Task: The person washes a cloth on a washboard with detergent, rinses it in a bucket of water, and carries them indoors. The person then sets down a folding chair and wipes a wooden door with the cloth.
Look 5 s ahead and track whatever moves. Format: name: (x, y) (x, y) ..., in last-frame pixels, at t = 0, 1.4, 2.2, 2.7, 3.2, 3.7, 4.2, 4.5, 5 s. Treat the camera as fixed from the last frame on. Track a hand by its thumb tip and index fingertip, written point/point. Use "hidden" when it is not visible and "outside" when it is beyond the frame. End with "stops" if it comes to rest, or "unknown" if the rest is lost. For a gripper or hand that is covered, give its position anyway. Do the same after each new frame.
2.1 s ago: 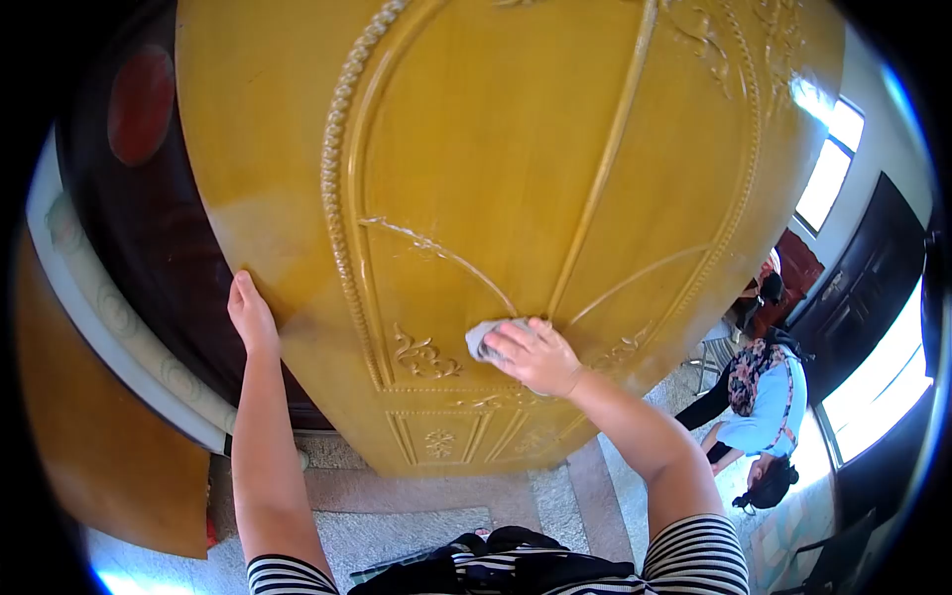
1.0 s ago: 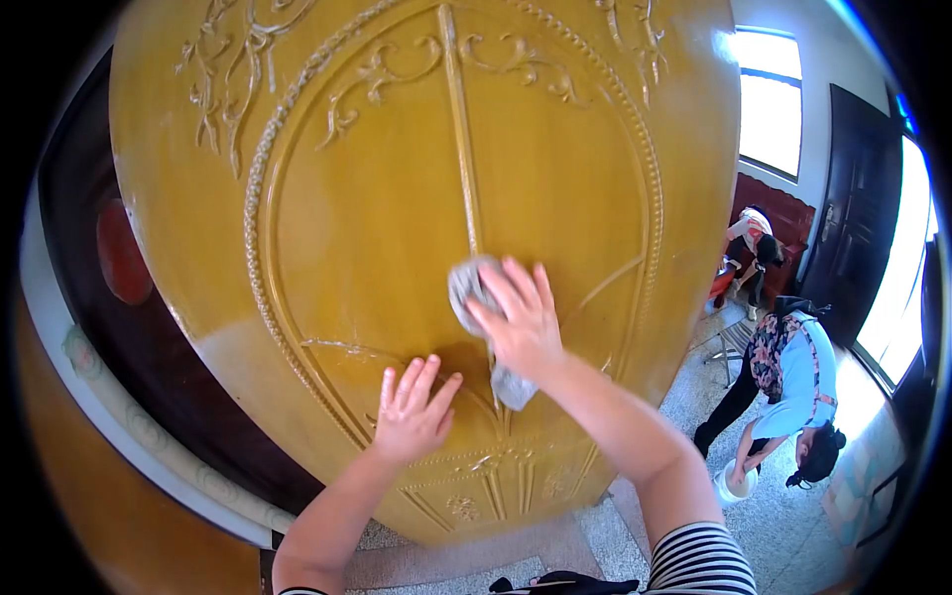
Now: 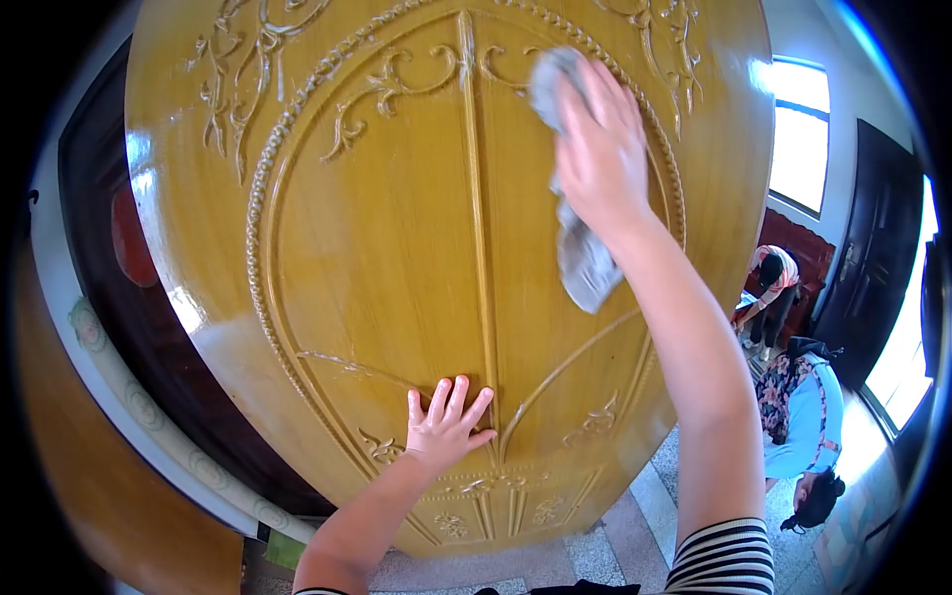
grey cloth: (573, 186) (612, 262) (574, 312) (542, 418) (555, 416) (653, 358) (540, 467) (548, 518) (631, 530)
left hand: (491, 435)/(486, 391) (485, 440)/(480, 401) (490, 453)/(480, 423) (488, 460)/(473, 429) (487, 460)/(473, 429) (484, 462)/(475, 432) (477, 484)/(494, 453) (481, 491)/(498, 463) (588, 559)/(588, 531)
right hand: (574, 133)/(556, 85) (616, 230)/(599, 192) (556, 282)/(541, 248) (553, 432)/(537, 425) (547, 433)/(535, 425) (652, 367)/(640, 353) (525, 488)/(517, 477) (555, 514)/(551, 498) (660, 516)/(651, 505)

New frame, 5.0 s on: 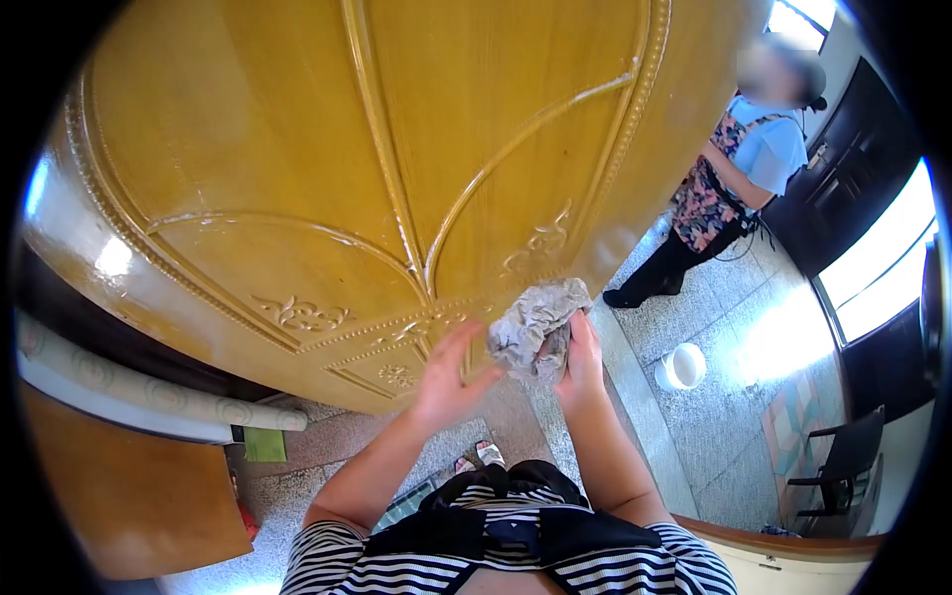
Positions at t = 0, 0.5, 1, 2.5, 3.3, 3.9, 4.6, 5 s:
grey cloth: (537, 327) (540, 329) (547, 341) (595, 61) (513, 156) (656, 75) (639, 106) (622, 170)
left hand: (489, 369)/(479, 328) (474, 352)/(475, 340) (480, 294)/(479, 291) (481, 278)/(491, 255) (430, 276)/(394, 230) unknown
right hand: (571, 307)/(558, 294) (593, 296)/(591, 281) (600, 284)/(576, 289) (585, 71)/(604, 17) (519, 164)/(500, 138) (643, 86)/(660, 52) (621, 122)/(644, 81) (603, 185)/(629, 136)

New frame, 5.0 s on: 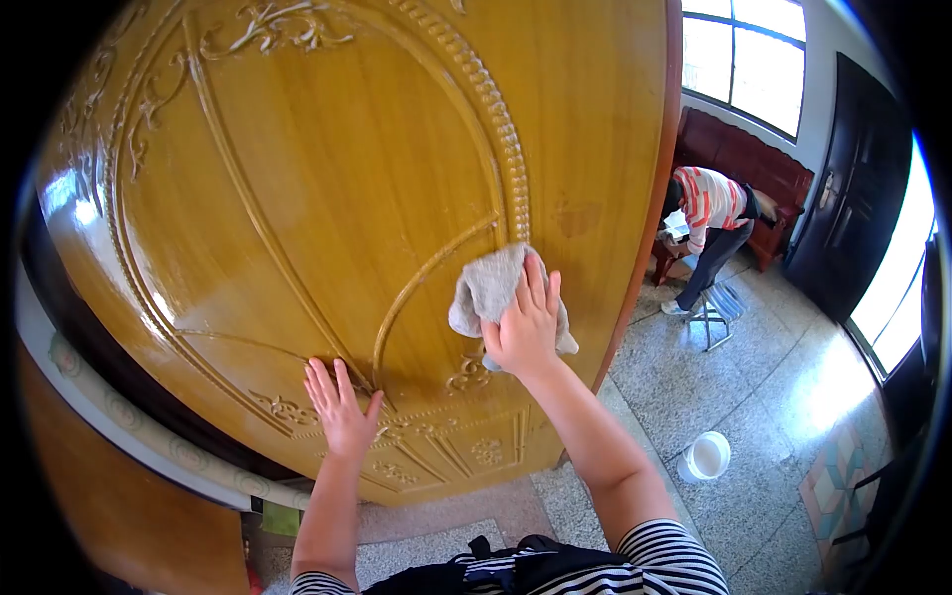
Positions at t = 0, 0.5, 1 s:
grey cloth: (501, 297) (493, 282) (490, 274)
right hand: (487, 314)/(503, 264) (482, 306)/(506, 255) (481, 291)/(504, 236)

